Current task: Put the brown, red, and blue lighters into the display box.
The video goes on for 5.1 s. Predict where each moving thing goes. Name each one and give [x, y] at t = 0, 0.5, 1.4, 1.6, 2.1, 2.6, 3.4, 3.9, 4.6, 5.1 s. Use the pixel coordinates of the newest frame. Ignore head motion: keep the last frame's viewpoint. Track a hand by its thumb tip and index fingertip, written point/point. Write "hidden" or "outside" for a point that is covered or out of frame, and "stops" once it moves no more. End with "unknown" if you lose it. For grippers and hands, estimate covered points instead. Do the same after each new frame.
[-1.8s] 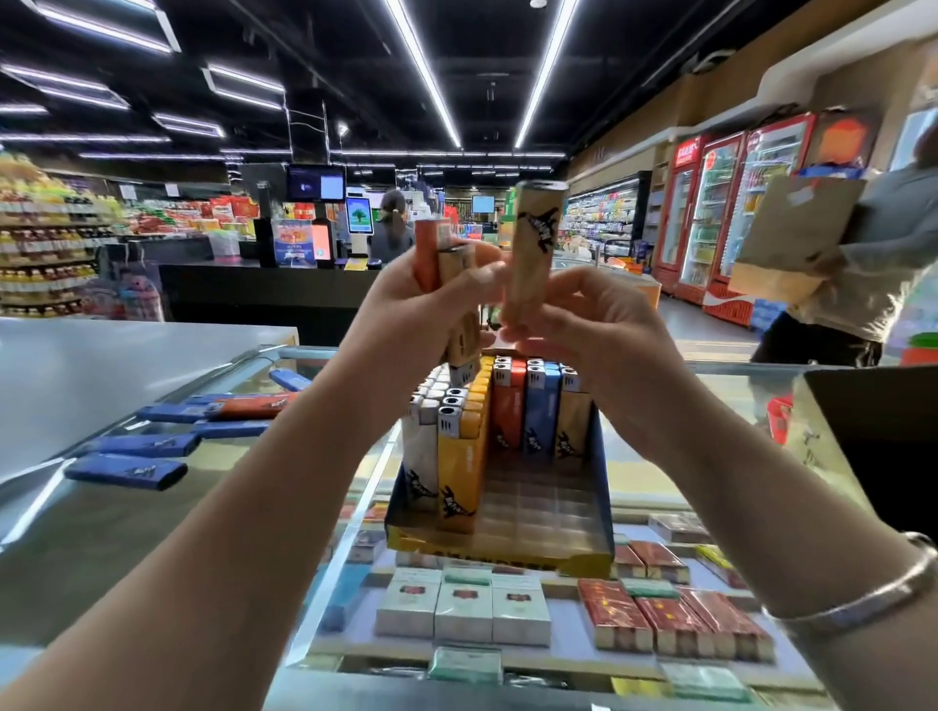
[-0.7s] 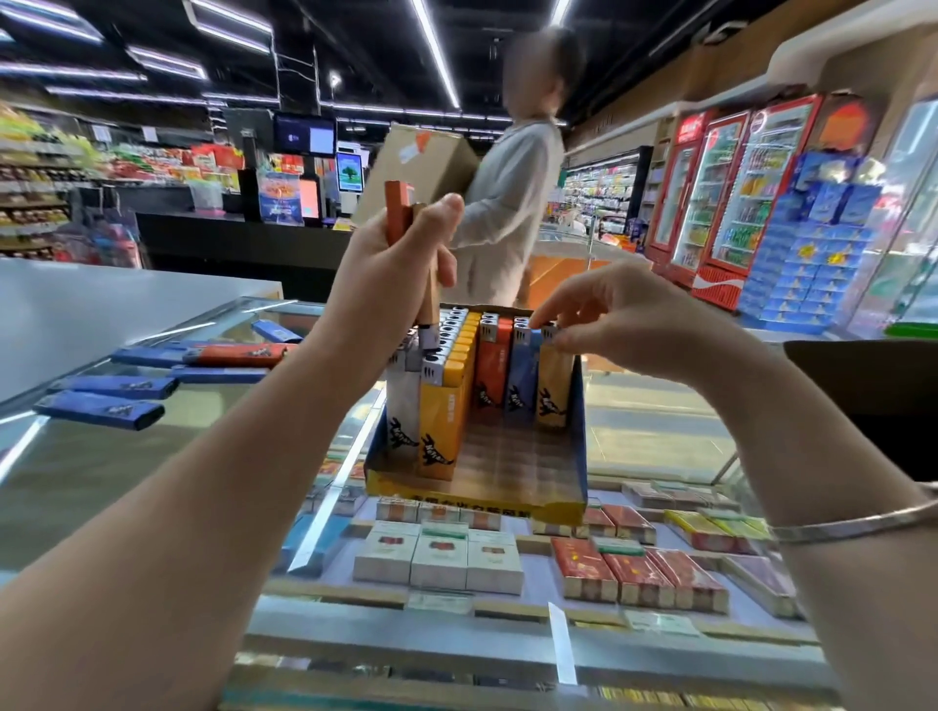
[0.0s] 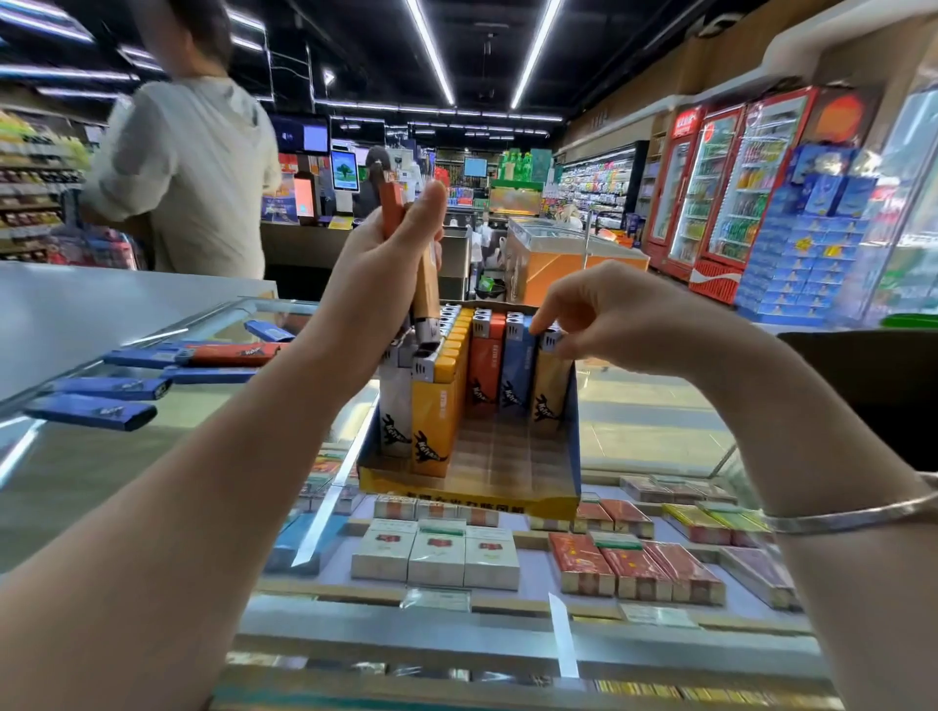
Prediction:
brown lighter: [425, 281] [452, 265] [526, 257] [536, 331] [539, 375] [547, 379] [552, 388] [547, 400] stops
red lighter: [391, 214] [377, 212] [386, 214] [411, 260] [421, 272] [424, 274] [422, 272] [462, 254] [515, 295] [484, 360]
left hand: [442, 182]/[448, 234] [466, 209]/[451, 248] [418, 198]/[426, 226] [406, 199]/[429, 228] [429, 207]/[449, 246] [429, 209]/[452, 247] [428, 209]/[451, 244] [469, 220]/[446, 223] [455, 322]/[480, 299] [454, 318]/[478, 306]
right hand: [553, 353]/[531, 345] [468, 319]/[477, 284] [554, 208]/[556, 225] [512, 291]/[524, 282] [511, 336]/[530, 330] [515, 352]/[513, 338] [519, 346]/[545, 327] [487, 314]/[504, 258] [522, 269]/[530, 236] [480, 331]/[487, 315]

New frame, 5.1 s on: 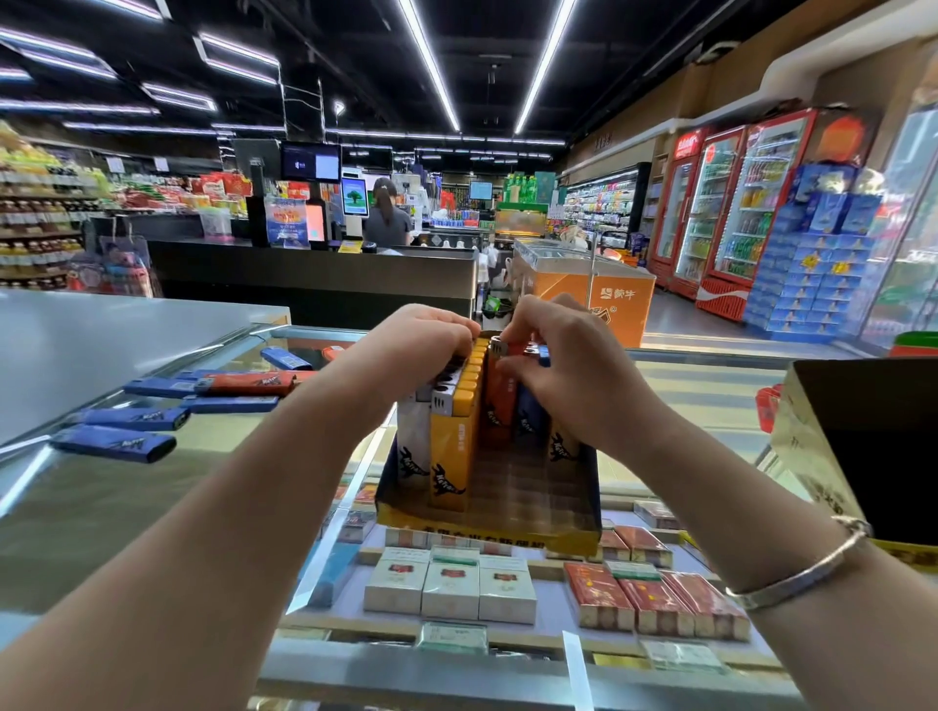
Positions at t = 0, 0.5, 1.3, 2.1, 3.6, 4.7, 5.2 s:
brown lighter: hidden hidden hidden hidden [374, 317] [526, 327] [564, 422]
blue lighter: [229, 403] [229, 403] hidden hidden [301, 360] [407, 329] [416, 337]
red lighter: [249, 383] [249, 383] [275, 379] hidden [269, 259] [334, 301] [326, 300]
left hand: [469, 349]/[492, 336] [461, 316]/[479, 316] [275, 394]/[300, 366] [289, 410]/[278, 402] [355, 260]/[378, 280] [395, 296]/[402, 274] [402, 291]/[385, 284]
right hand: [495, 362]/[502, 345] [496, 369]/[502, 345] [494, 375]/[501, 350] [496, 376]/[500, 353] [482, 325]/[489, 328] [554, 289]/[557, 301] [540, 396]/[563, 369]

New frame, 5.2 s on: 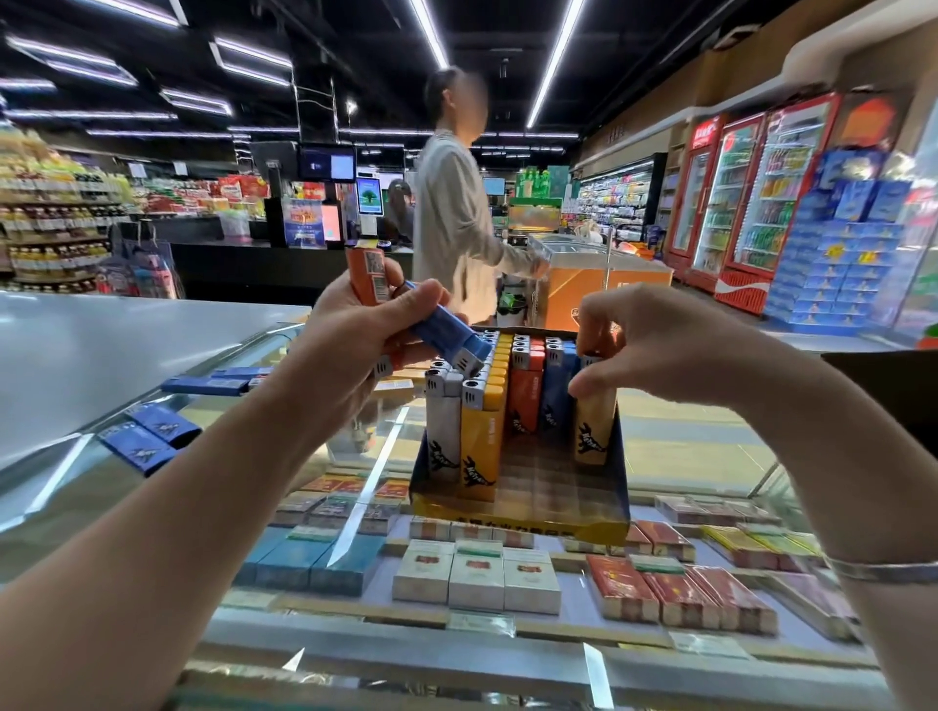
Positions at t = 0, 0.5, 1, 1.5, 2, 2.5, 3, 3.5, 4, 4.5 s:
blue lighter: [447, 334] [451, 339] [455, 338] [540, 274] [559, 377] [557, 388] [557, 396] [543, 419] stops
red lighter: [372, 301] [379, 302] [386, 300] [386, 311] [387, 321] [393, 325] [385, 323] [455, 326] [555, 274] [530, 373]
left hand: [432, 290]/[415, 284] [438, 294]/[418, 287] [445, 294]/[432, 296] [394, 240]/[426, 271] [388, 249]/[419, 295] [393, 252]/[428, 299] [389, 267]/[416, 285] [440, 289]/[435, 290] [509, 375]/[521, 332] [506, 412]/[527, 358]
right hand: [565, 390]/[588, 364] [553, 400]/[586, 374] [491, 373]/[439, 351] [552, 256]/[552, 239] [544, 330]/[528, 308] [541, 355]/[536, 333] [531, 345]/[529, 344] [481, 354]/[456, 313] [577, 243]/[575, 205] [521, 341]/[508, 313]

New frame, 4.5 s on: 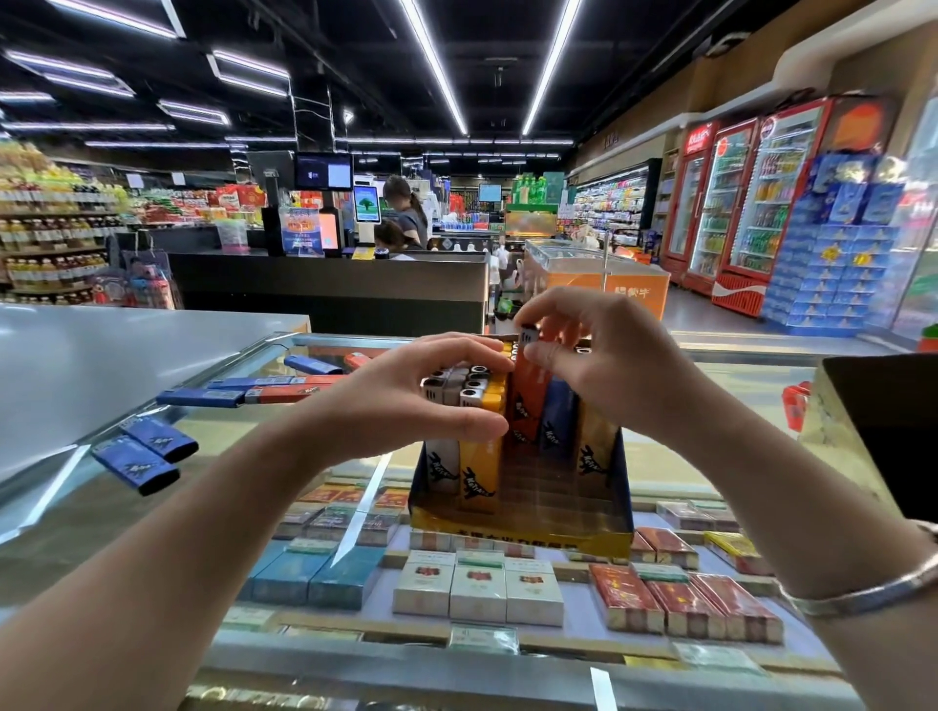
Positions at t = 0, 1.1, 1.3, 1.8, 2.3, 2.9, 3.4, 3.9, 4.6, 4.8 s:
red lighter: [529, 381] [524, 407] [523, 404] [500, 411] stops
blue lighter: [135, 463] [135, 463] [135, 463] [173, 459] [206, 456] [172, 442] [217, 420] [277, 383] [326, 307] [405, 215]
blue lighter: [160, 438] [160, 438] [160, 438] [175, 440] [189, 441] [181, 422] [220, 406] [265, 375] [343, 319] [419, 240]
red lighter: [281, 393] [281, 393] [281, 393] [281, 393] [281, 393] [281, 393] [281, 393] [281, 393] [359, 314] [470, 188]
left hand: [505, 422]/[525, 367] [496, 354]/[499, 346] [416, 319]/[430, 313] [187, 418]/[202, 392] [184, 441]/[197, 435] [139, 422]/[171, 402] [195, 423]/[201, 408] [269, 392]/[282, 373] [376, 349]/[354, 320] [463, 266]/[449, 253]
right hand: [519, 350]/[506, 322] [501, 387]/[505, 353] [503, 382]/[506, 350] [493, 376]/[485, 353] [496, 378]/[486, 353] [497, 379]/[486, 352] [496, 380]/[486, 350] [494, 377]/[484, 347] stops

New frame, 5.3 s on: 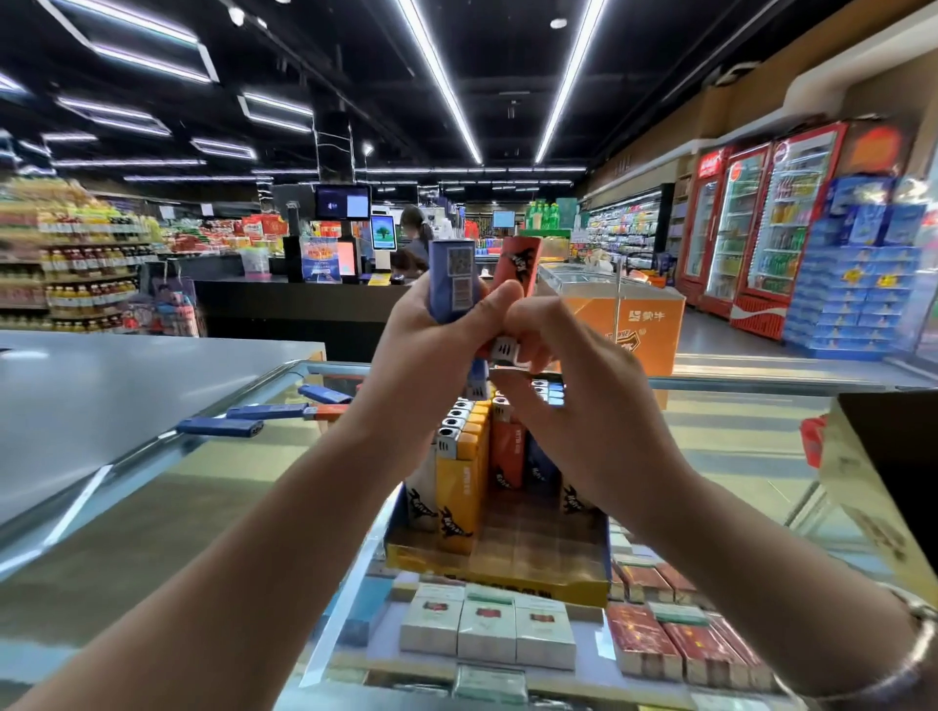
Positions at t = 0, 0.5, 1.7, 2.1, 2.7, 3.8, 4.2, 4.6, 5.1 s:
blue lighter: [451, 283] [402, 278] [370, 293] [377, 295] [371, 296] [419, 323] [419, 323] [432, 328] [462, 330]
blue lighter: [475, 359] [435, 341] [429, 353] [460, 337] [468, 324] [554, 363] [543, 429] [540, 461] [540, 461]
red lighter: [511, 293] [533, 297] [508, 443] [506, 451] stops
left hand: [518, 285]/[505, 309] [468, 269]/[474, 288] [424, 263]/[437, 300] [434, 278]/[445, 304] [429, 281]/[439, 298] [437, 288]/[456, 315] [429, 289]/[453, 324] [444, 289]/[460, 320] [478, 304]/[442, 289]
right hand: [488, 374]/[500, 327] [539, 305]/[557, 289] [502, 392]/[482, 368] [489, 408]/[502, 399] [500, 409]/[497, 410] [559, 306]/[543, 276] [532, 372]/[513, 358] [534, 411]/[511, 402] [544, 365]/[534, 319]

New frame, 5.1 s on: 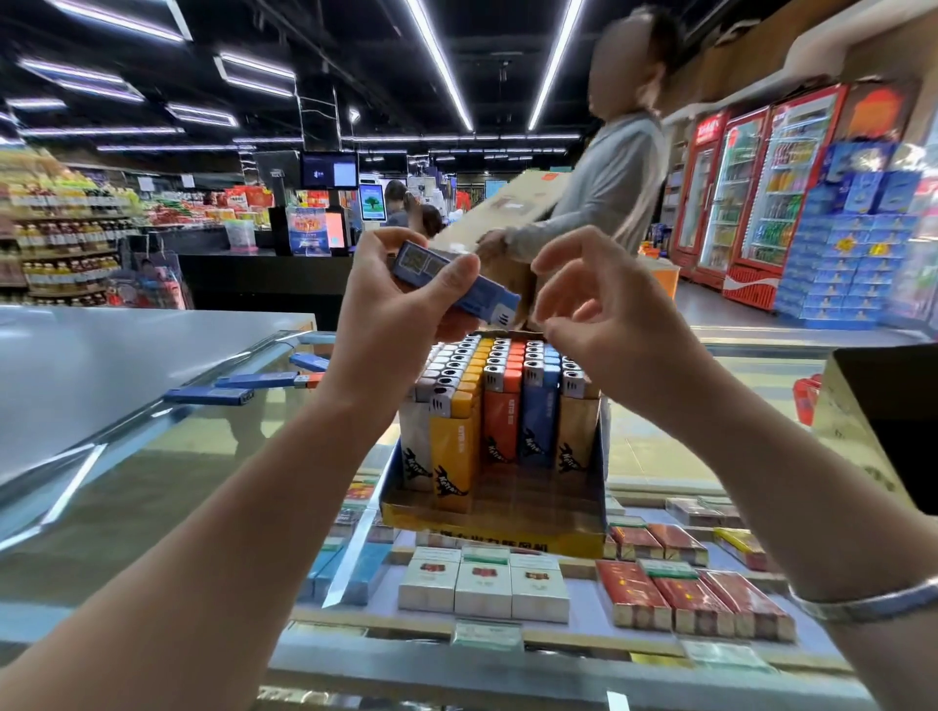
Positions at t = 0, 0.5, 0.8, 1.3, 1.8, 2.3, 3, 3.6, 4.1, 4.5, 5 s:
blue lighter: [456, 284] [464, 283] [551, 267] [560, 328] [538, 415] [538, 421] stops
brown lighter: hidden hidden hidden hidden hidden hidden [374, 403] [399, 403] [368, 415] [343, 424] [312, 436]
left hand: [472, 257]/[434, 242] [457, 241]/[465, 270] [504, 273]/[529, 316] [512, 384]/[542, 362] [506, 377]/[537, 370] [517, 369]/[539, 369] [354, 359]/[370, 336] [398, 401]/[393, 380] [367, 419]/[353, 406] [328, 392]/[331, 381] [357, 406]/[324, 398]
right hand: [541, 322]/[530, 273] [499, 308]/[483, 271] [595, 217]/[573, 205] [553, 266]/[546, 266] [513, 374]/[512, 360] [507, 383]/[520, 373] [494, 403]/[501, 355] stops

